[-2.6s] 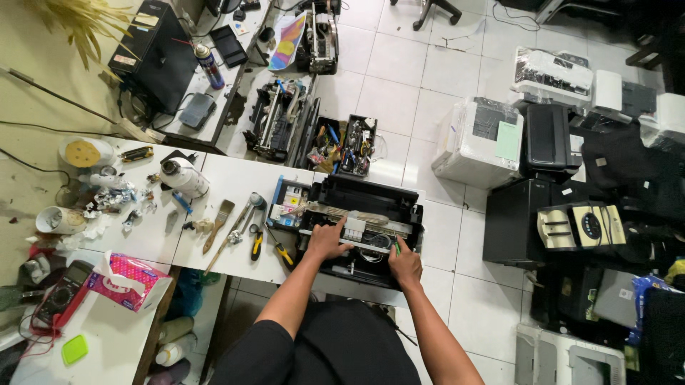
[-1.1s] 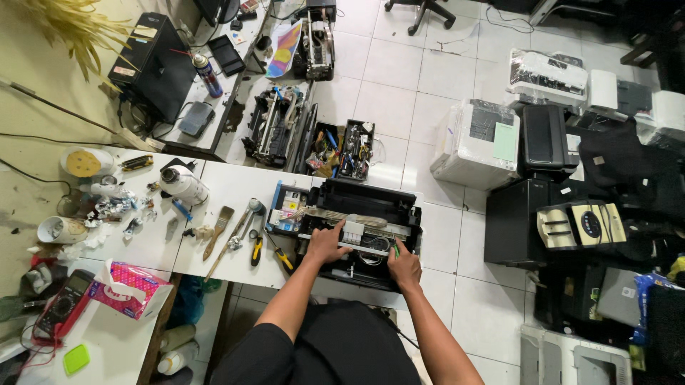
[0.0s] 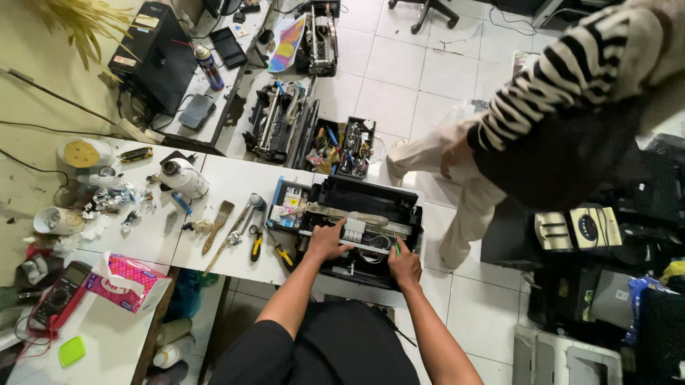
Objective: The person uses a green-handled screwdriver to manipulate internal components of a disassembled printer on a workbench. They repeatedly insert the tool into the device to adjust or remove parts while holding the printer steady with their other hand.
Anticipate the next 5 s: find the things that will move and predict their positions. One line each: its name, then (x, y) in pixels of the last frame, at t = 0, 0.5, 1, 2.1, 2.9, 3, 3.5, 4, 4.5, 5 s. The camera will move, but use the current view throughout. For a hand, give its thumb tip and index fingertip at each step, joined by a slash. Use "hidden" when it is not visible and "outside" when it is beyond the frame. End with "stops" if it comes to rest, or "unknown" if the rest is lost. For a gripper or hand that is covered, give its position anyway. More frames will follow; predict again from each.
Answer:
green-handled screwdriver: (397, 247) (397, 248) (402, 252) (384, 265) stops
right hand: (391, 250)/(395, 238) (392, 250)/(395, 238) (397, 252)/(406, 246) (380, 270)/(387, 265) (376, 269)/(381, 263) stops

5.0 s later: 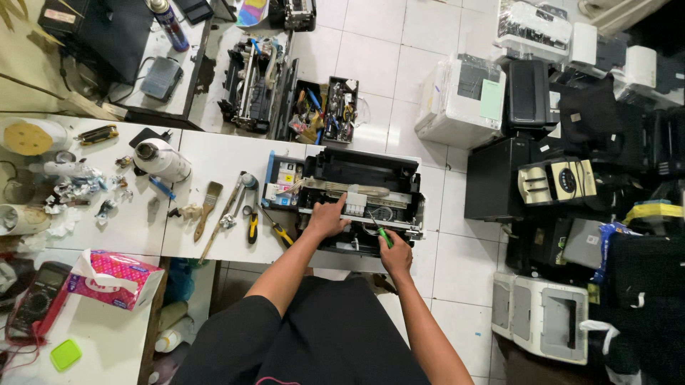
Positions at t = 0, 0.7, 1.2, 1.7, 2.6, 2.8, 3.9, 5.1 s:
green-handled screwdriver: (382, 232) (382, 232) (383, 233) (383, 233) (383, 233) (383, 233) (380, 218) (377, 207)
right hand: (379, 240)/(382, 233) (380, 240)/(383, 232) (381, 238)/(385, 232) (380, 240)/(385, 233) (377, 241)/(382, 234) (378, 240)/(383, 233) (380, 221)/(383, 214) (370, 207)/(375, 205)

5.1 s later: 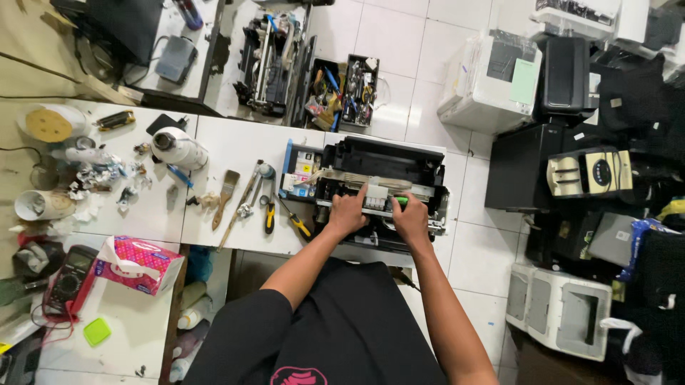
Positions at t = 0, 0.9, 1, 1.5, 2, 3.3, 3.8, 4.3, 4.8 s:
green-handled screwdriver: (398, 199) (386, 189) hidden hidden hidden hidden hidden hidden (388, 190)
left hand: (364, 221)/(369, 186) (376, 214)/(367, 187) stops

